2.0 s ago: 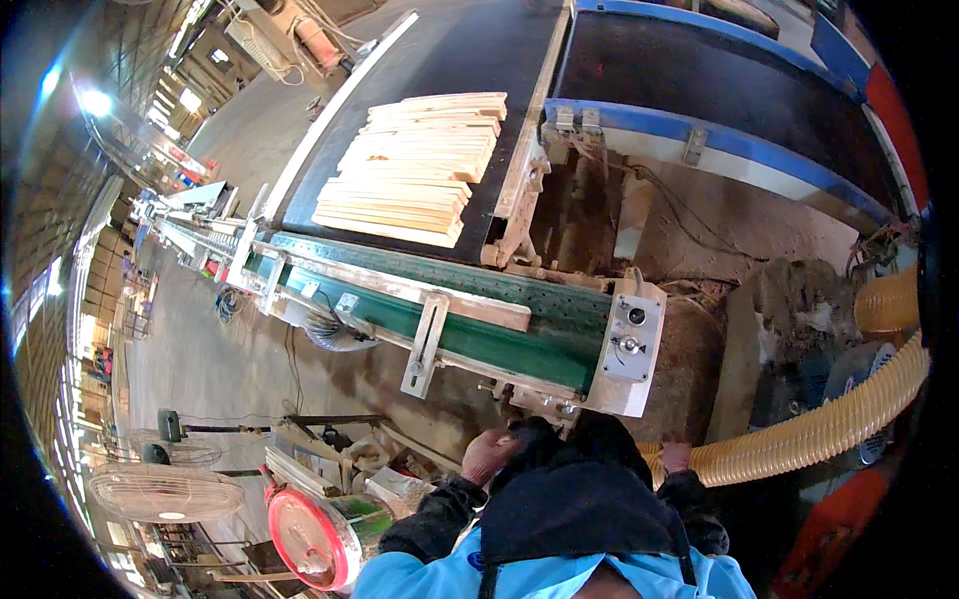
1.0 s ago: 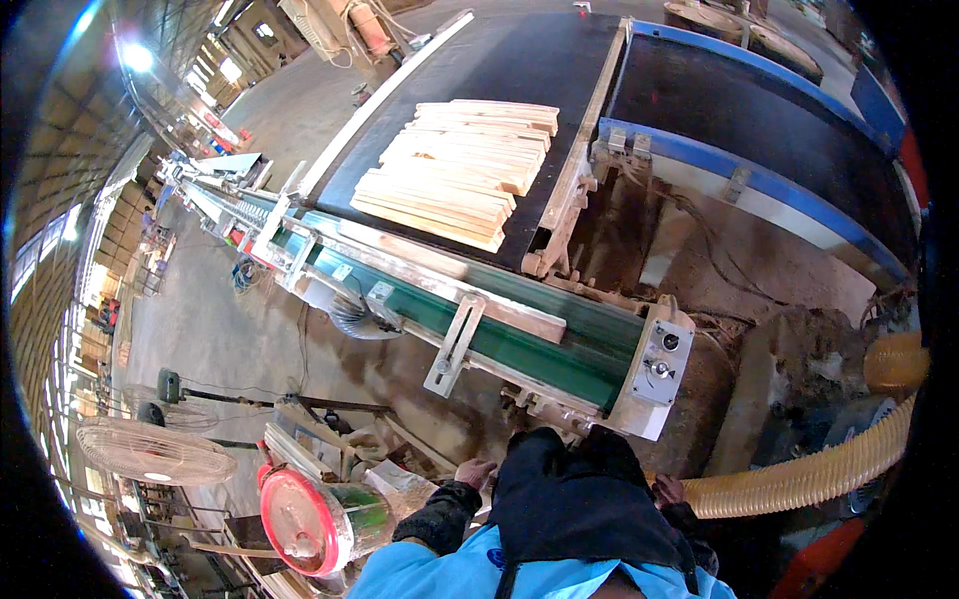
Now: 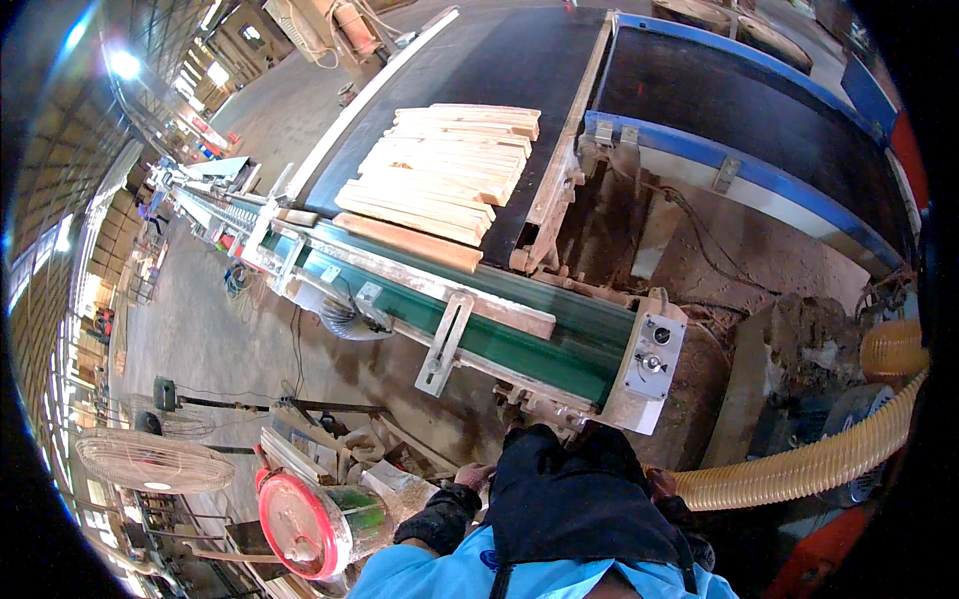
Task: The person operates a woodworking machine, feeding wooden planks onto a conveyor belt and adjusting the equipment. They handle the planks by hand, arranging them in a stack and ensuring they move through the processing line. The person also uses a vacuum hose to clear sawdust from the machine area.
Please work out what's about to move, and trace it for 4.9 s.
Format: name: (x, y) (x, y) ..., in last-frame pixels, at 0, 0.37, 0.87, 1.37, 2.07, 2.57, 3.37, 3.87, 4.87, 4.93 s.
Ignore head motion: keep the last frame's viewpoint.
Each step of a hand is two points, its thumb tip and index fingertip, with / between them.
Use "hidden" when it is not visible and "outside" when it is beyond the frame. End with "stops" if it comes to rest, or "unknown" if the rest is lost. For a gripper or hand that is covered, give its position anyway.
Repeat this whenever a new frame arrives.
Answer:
left hand: (489, 474)/(498, 466) (492, 475)/(500, 467) (493, 474)/(500, 466) (495, 469)/(502, 465) (442, 417)/(438, 408) (380, 252)/(386, 233) (384, 251)/(400, 229) (389, 236)/(391, 205) (405, 210)/(408, 180) (404, 201)/(405, 173)
right hand: (644, 473)/(644, 479) (645, 473)/(647, 479) (647, 467)/(646, 477) (642, 475)/(645, 474) (641, 473)/(642, 479) (620, 501)/(617, 508) (432, 278)/(442, 243) (445, 253)/(445, 213) (457, 220)/(458, 188) (456, 218)/(457, 188)

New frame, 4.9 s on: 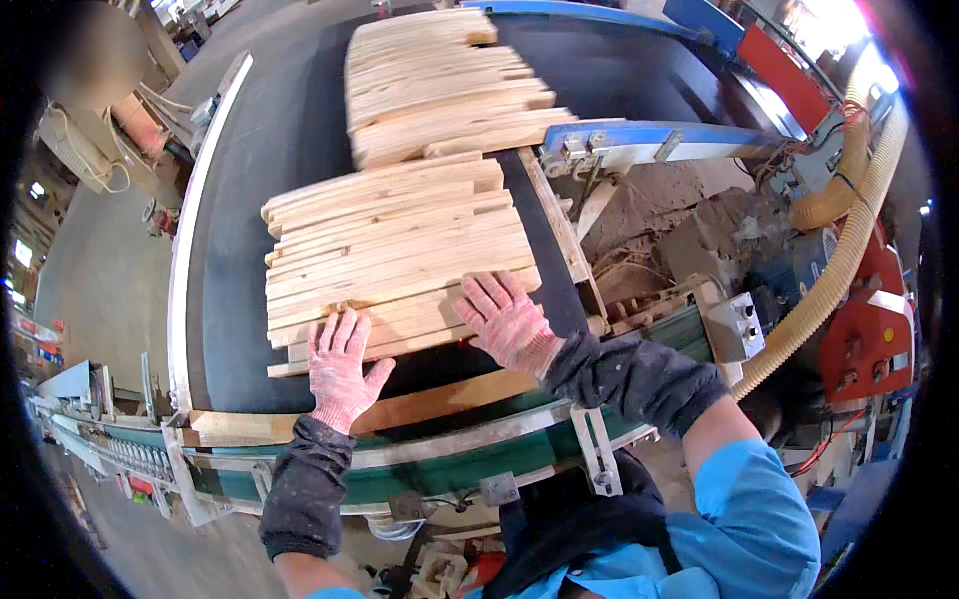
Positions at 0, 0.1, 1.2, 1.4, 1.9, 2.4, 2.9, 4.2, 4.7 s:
stack of pale wooden planks: (397, 258) (397, 254) (408, 276) (424, 277) (432, 288) (397, 297) (381, 284) (369, 270) (381, 282)
long pale wooden plank: (517, 135) (517, 135) (480, 128) (492, 125) (472, 116) (350, 161) (330, 172) hidden hidden
left hand: (385, 359)/(364, 318) (379, 349)/(356, 310) (415, 169)/(402, 156) (426, 173)/(416, 157) (379, 157)/(378, 147) (287, 210)/(278, 205) (287, 213)/(282, 212) (384, 372)/(370, 305) (401, 376)/(379, 308)
right hand: (476, 334)/(457, 296) (476, 333)/(456, 296) (481, 362)/(460, 327) (487, 363)/(465, 333) (486, 379)/(464, 348) (490, 378)/(473, 345) (478, 367)/(460, 323) (635, 299)/(639, 274) (747, 301)/(742, 288)

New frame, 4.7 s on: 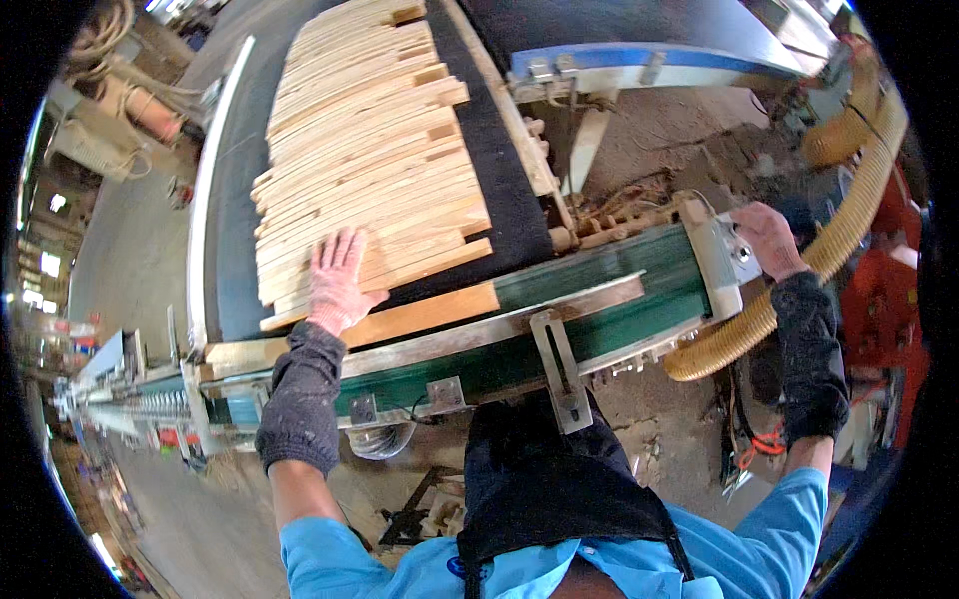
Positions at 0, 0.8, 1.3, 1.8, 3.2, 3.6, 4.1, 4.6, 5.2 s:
stack of pale wooden planks: (367, 217) (361, 212) (357, 205) (357, 205) (377, 204) (362, 202) (359, 209) (362, 209) (335, 199)
tan wooden plank: (397, 322) (397, 322) (397, 322) (322, 351) (201, 375) stops
left hand: (380, 297)/(355, 234) (394, 291)/(371, 232) (271, 313)/(263, 311) (270, 364)/(260, 358) (364, 296)/(339, 266) (354, 312)/(329, 281) (346, 314)/(315, 268) (348, 304)/(320, 256) (352, 292)/(317, 240)
right hand: (741, 223)/(735, 209) (463, 276)/(449, 217) (415, 314)/(394, 271) (387, 342)/(387, 309) (736, 218)/(738, 216) (740, 214)/(745, 203) (591, 294)/(603, 246) (466, 270)/(459, 214) (462, 269)/(463, 204)

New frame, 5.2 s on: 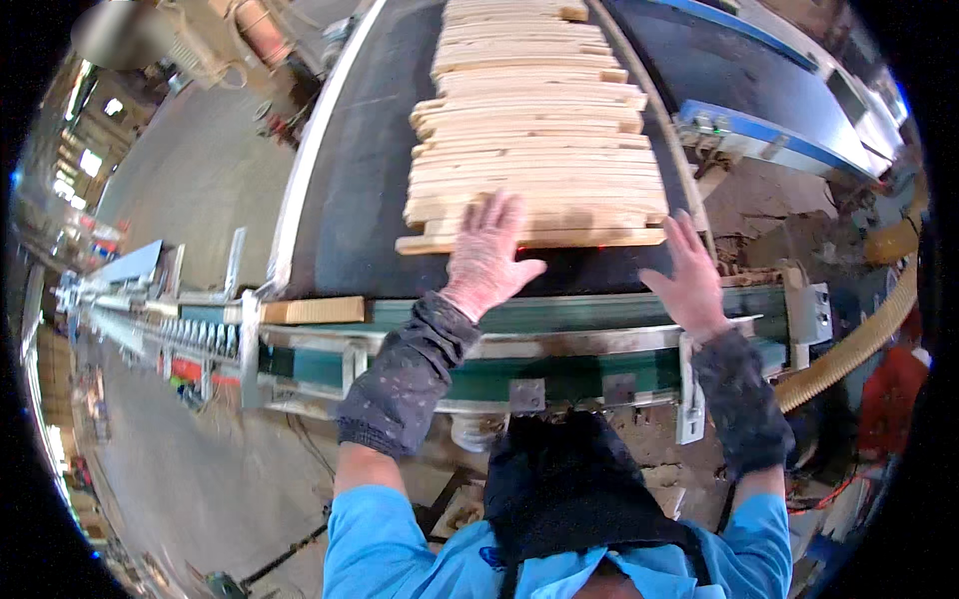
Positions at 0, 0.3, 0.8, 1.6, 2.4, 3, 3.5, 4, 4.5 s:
stack of pale wooden planks: (532, 168) (585, 175) stops
left hand: (539, 265)/(520, 200) (601, 369)/(608, 326) (753, 375)/(759, 353) (810, 338)/(811, 322) (805, 335)/(807, 319) (806, 336)/(807, 320) (804, 336)/(805, 319) stops
right hand: (654, 276)/(673, 219) (737, 369)/(748, 331) (810, 370)/(814, 355) (765, 395)/(761, 389) (745, 393)/(744, 396) (748, 392)/(746, 394) (746, 401)/(748, 404) (741, 405)/(744, 412) (743, 412)/(744, 416)

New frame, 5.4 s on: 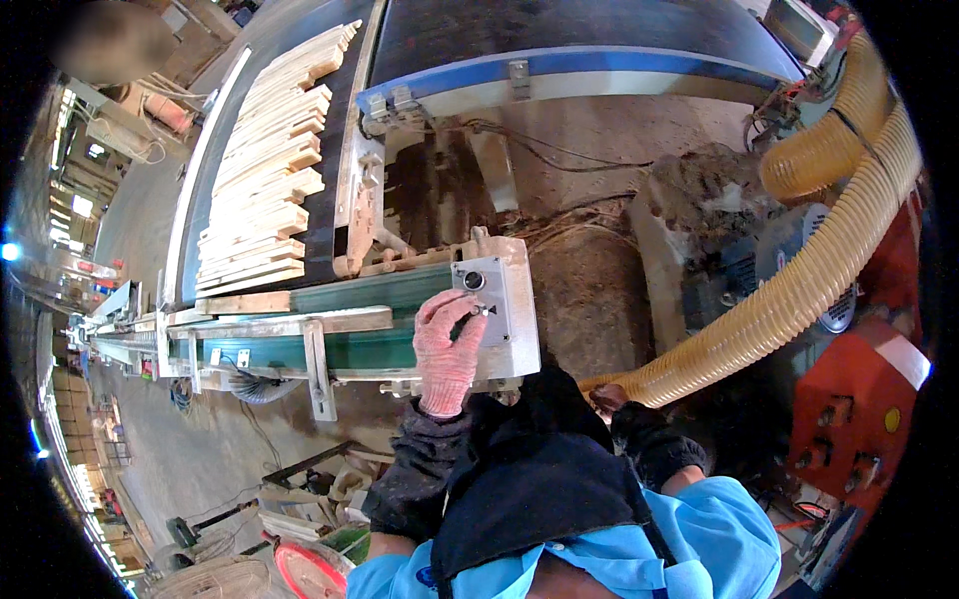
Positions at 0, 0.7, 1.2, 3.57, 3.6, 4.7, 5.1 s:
stack of pale wooden planks: (267, 187) (267, 187) (267, 187) (229, 172) (229, 171) (205, 203) (204, 207)
tan wooden plank: hidden hidden hidden (186, 315) (188, 315) (159, 319) (159, 319)
left hand: (481, 322)/(475, 304) (482, 385)/(479, 362) (432, 416)/(437, 401) (197, 301)/(194, 305) (198, 300)/(196, 306) (246, 264)/(249, 268) (247, 266)/(250, 272)
right hand: (591, 398)/(596, 402) (607, 389)/(610, 394) (598, 400)/(602, 401) (293, 208)/(283, 173) (293, 209)/(283, 174) (286, 257)/(271, 220) (285, 264)/(272, 226)

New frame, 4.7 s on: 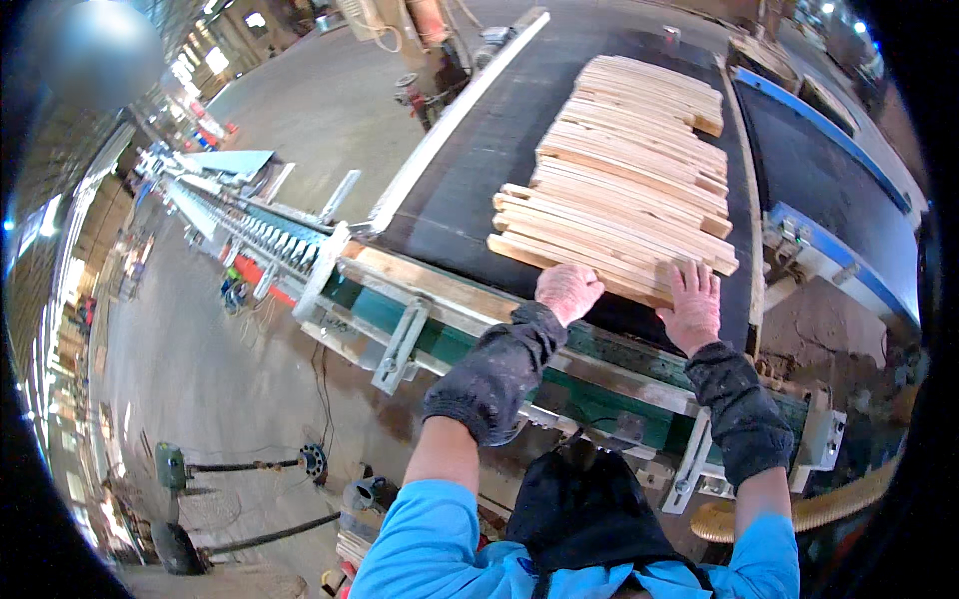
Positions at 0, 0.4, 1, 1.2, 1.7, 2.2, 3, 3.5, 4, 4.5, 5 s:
stack of pale wooden planks: (629, 187) (629, 191) (635, 196) (631, 198) (614, 166) (615, 160) (618, 172) (620, 178) (632, 181) (637, 179) (676, 197)
tan wooden plank: (435, 285) (435, 285) (435, 285) (435, 285) (435, 285) (441, 277) (521, 297) (399, 255) hidden hidden hidden
left hand: (601, 285)/(588, 287) (603, 288)/(587, 293) (592, 300)/(578, 301) (567, 295)/(545, 294) (559, 251)/(538, 247) (466, 307)/(468, 287) (583, 334)/(555, 324) (539, 298)/(532, 279) (570, 298)/(558, 276) (578, 297)/(566, 276) (557, 308)/(563, 290)
right hand: (661, 313)/(675, 267) (660, 321)/(676, 275) (657, 328)/(674, 282) (658, 330)/(674, 284) (653, 282)/(665, 238) (650, 277)/(662, 232) (646, 291)/(659, 247) (643, 298)/(658, 256) (638, 302)/(654, 258) (643, 306)/(656, 262) (695, 366)/(719, 315)

